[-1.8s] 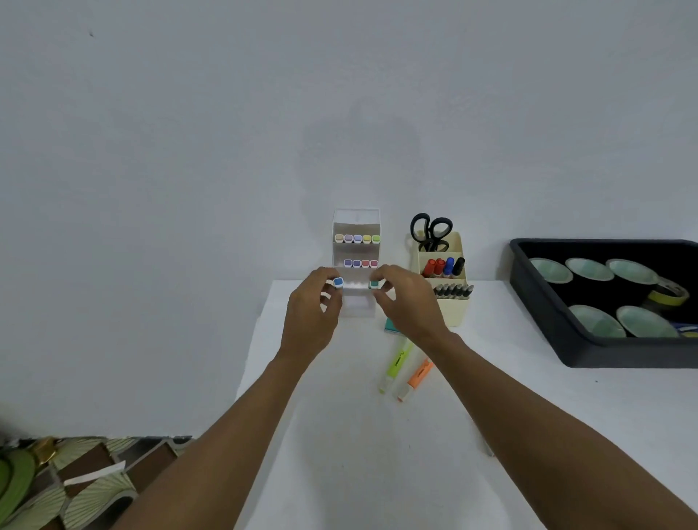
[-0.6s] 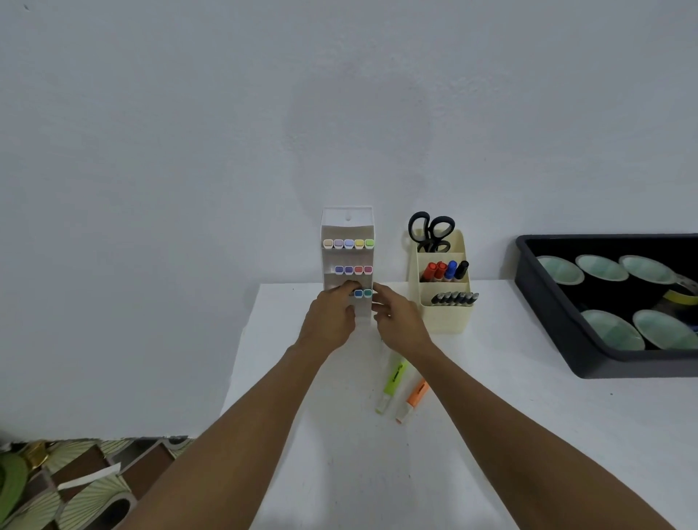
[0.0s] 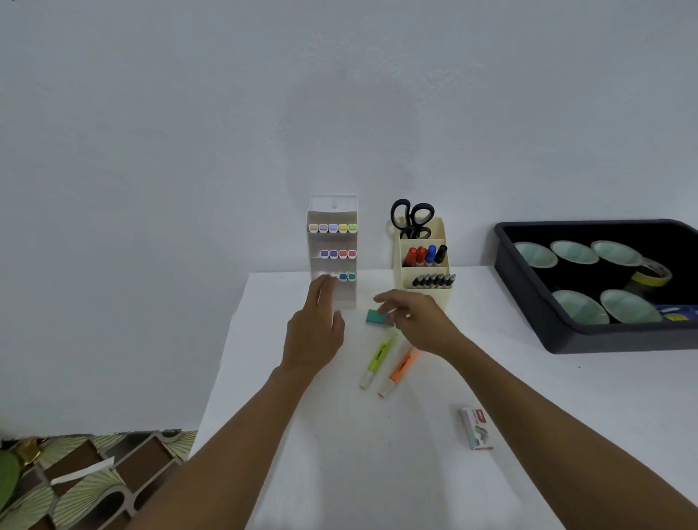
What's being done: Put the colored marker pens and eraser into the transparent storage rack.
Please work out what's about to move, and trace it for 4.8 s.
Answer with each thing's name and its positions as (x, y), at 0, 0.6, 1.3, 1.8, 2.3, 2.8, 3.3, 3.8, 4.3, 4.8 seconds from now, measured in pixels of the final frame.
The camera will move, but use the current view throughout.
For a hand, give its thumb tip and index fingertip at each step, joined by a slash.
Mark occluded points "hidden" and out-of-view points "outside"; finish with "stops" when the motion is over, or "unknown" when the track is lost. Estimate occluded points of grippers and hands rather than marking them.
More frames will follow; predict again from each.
lime green highlighter: (377, 362) (382, 337) (376, 352) (387, 337) (354, 304) (332, 278) stops
orange highlighter: (399, 372) (413, 360) (396, 324) (354, 327) (311, 325) (293, 303) (310, 268) (325, 277) (322, 279) (319, 280)
left hand: (339, 313)/(333, 280) (380, 342)/(377, 336) (389, 352)/(387, 344) (354, 326)/(352, 326) (310, 307)/(316, 309) (290, 279)/(302, 281) (313, 271)/(313, 261) (323, 288)/(329, 268) (322, 294)/(322, 270) (346, 347)/(348, 325)
right hand: (402, 314)/(377, 299) (437, 354)/(427, 347) (409, 322)/(406, 319) (412, 320)/(401, 313) (366, 289)/(367, 278) (332, 279)/(331, 268) (364, 269)/(350, 268) (362, 292)/(348, 262) (356, 300)/(347, 267) (455, 363)/(434, 349)

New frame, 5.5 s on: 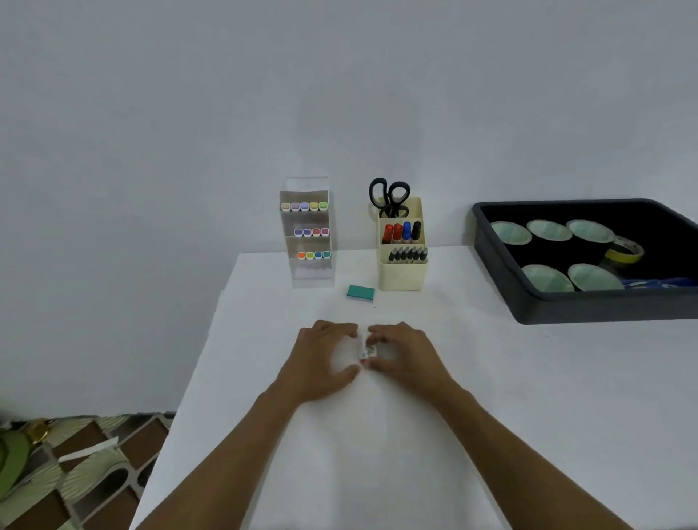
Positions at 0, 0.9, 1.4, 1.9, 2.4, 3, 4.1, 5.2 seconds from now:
white and red eraser: (369, 352) (305, 315) (305, 314) (306, 316) (306, 316) (302, 314) (301, 310) hidden
teal and blue eraser: (361, 293) (343, 304) (340, 318) (341, 318) (338, 316) stops
left hand: (358, 366)/(356, 334) (308, 325)/(299, 307) (309, 325)/(302, 311) (309, 325)/(303, 307) (311, 327)/(287, 281) (310, 326)/(286, 275) (298, 312)/(299, 301) (309, 286)/(309, 263)
right hand: (363, 363)/(364, 343) (350, 300)/(350, 298) (338, 322)/(338, 306) (339, 324)/(339, 311) (334, 325)/(344, 282) (336, 324)/(342, 282) (333, 327)/(339, 301) (335, 325)/(340, 311)

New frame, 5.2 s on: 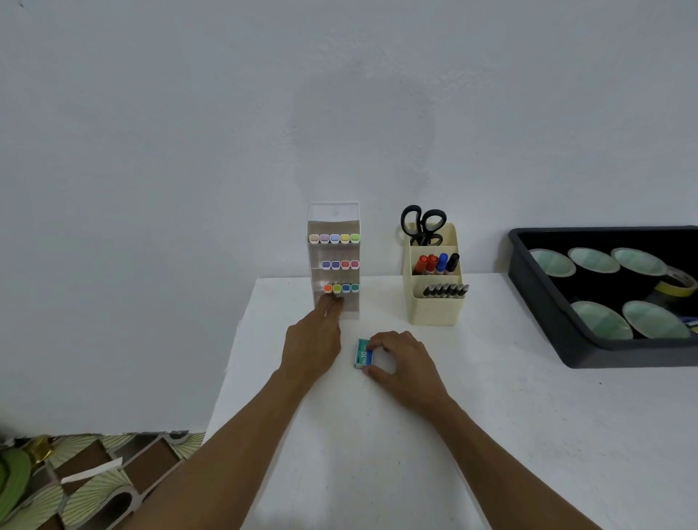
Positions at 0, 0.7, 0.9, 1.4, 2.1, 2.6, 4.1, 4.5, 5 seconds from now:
white and red eraser: hidden (328, 300) (324, 301) (314, 303) stops
teal and blue eraser: (363, 353) (364, 354) (364, 353) (365, 350) (349, 329) (354, 306) (335, 301) stops
left hand: (334, 320)/(334, 293) (329, 327)/(329, 298) (328, 330)/(326, 293) (350, 365)/(344, 329) (344, 341)/(343, 317) (344, 320)/(348, 297) (327, 331)/(323, 318) (320, 332)/(312, 295) (323, 300)/(311, 305)
right hand: (364, 365)/(368, 348) (363, 366)/(368, 346) (364, 365)/(368, 346) (380, 360)/(385, 326) (395, 364)/(382, 347) (396, 362)/(383, 346) (392, 358)/(382, 343) (349, 332)/(357, 301) (336, 303)/(349, 305)

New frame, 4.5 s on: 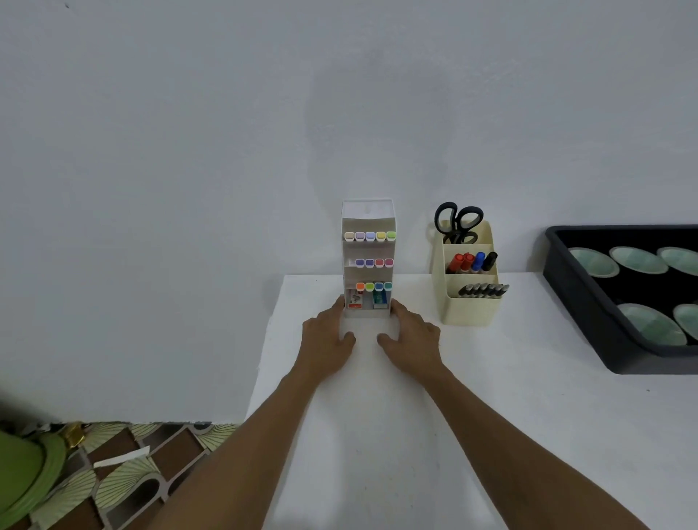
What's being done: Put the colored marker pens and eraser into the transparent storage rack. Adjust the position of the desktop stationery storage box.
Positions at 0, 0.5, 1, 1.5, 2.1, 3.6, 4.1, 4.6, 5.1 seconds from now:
transparent storage rack: (369, 259) (362, 258) (363, 258) (362, 258) (343, 260) stops
beige stationery organizer: (468, 275) (468, 275) (468, 275) (468, 275) (468, 275) (468, 275) (451, 275) (422, 275) (423, 275)
left hand: (351, 330)/(343, 293) (354, 298)/(342, 303) (351, 292)/(338, 292) (355, 304)/(335, 299) (340, 329)/(323, 299) (432, 338)/(422, 307) (448, 333)/(428, 292) (415, 331)/(400, 292) (422, 334)/(402, 282)
right hand: (381, 331)/(389, 300) (367, 301)/(380, 303) (373, 297)/(380, 303) (368, 307)/(384, 303) (355, 327)/(372, 298) (499, 335)/(502, 319) (464, 335)/(473, 293) (435, 333)/(450, 293) (428, 334)/(448, 288)

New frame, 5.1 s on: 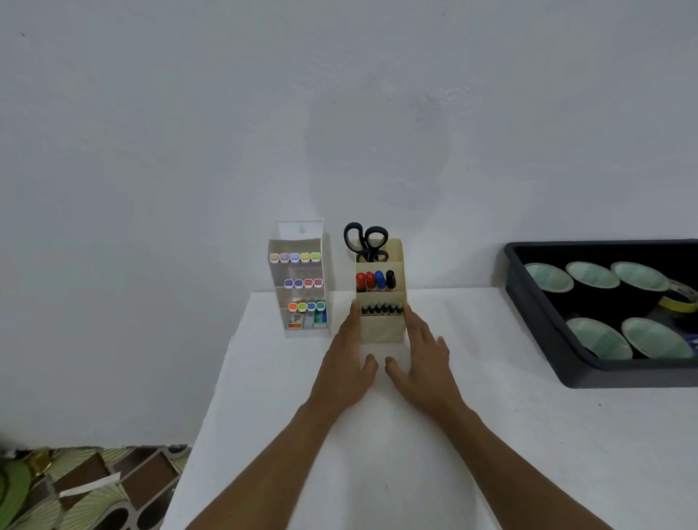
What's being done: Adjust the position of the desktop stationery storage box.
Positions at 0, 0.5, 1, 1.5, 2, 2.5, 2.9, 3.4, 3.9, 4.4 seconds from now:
left hand: (379, 352)/(357, 300) (370, 341)/(350, 296) (353, 324)/(357, 280) (354, 324)/(362, 278) (353, 318)/(352, 277) (362, 339)/(350, 303) (367, 338)/(354, 303) (359, 332)/(349, 287) (359, 320)/(365, 277) (359, 332)/(356, 294)
right hand: (384, 352)/(404, 305) (431, 339)/(427, 303) (428, 289)/(402, 273) (431, 292)/(406, 272) (421, 270)/(407, 257) (376, 262)/(375, 244) (383, 257)/(382, 244) (431, 263)/(412, 251) (428, 297)/(403, 274) (418, 330)/(409, 296)

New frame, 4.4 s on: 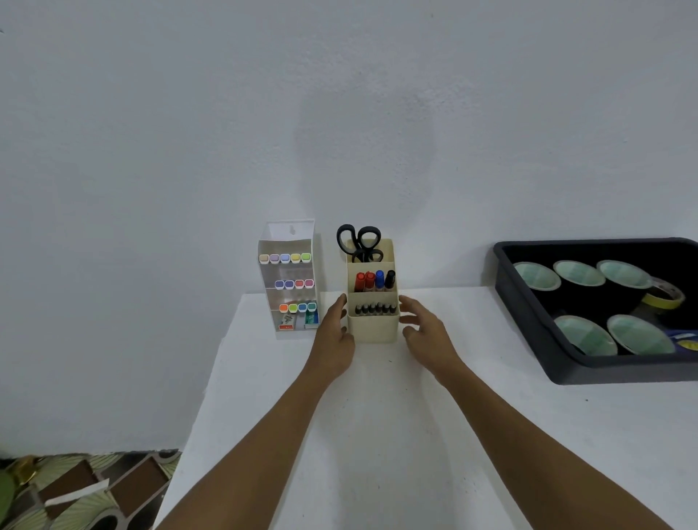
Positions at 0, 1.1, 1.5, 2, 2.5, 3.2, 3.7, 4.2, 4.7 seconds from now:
black plastic tray: (607, 308) (607, 308) outside outside outside (570, 382) (550, 370) stops
left hand: (351, 332)/(348, 295) (370, 371)/(370, 358) (494, 373)/(492, 370) (608, 371)/(610, 378) (523, 362)/(521, 347) (453, 330)/(431, 294) (513, 320)/(498, 285) (508, 317)/(481, 294) (510, 344)/(498, 304)
right hand: (409, 329)/(400, 296) (449, 346)/(433, 325) (623, 346)/(616, 340) (682, 364)/(696, 384) (632, 404)/(627, 410) (657, 367)/(620, 342) (541, 327)/(531, 302) (523, 303)/(519, 302) (546, 345)/(531, 321)

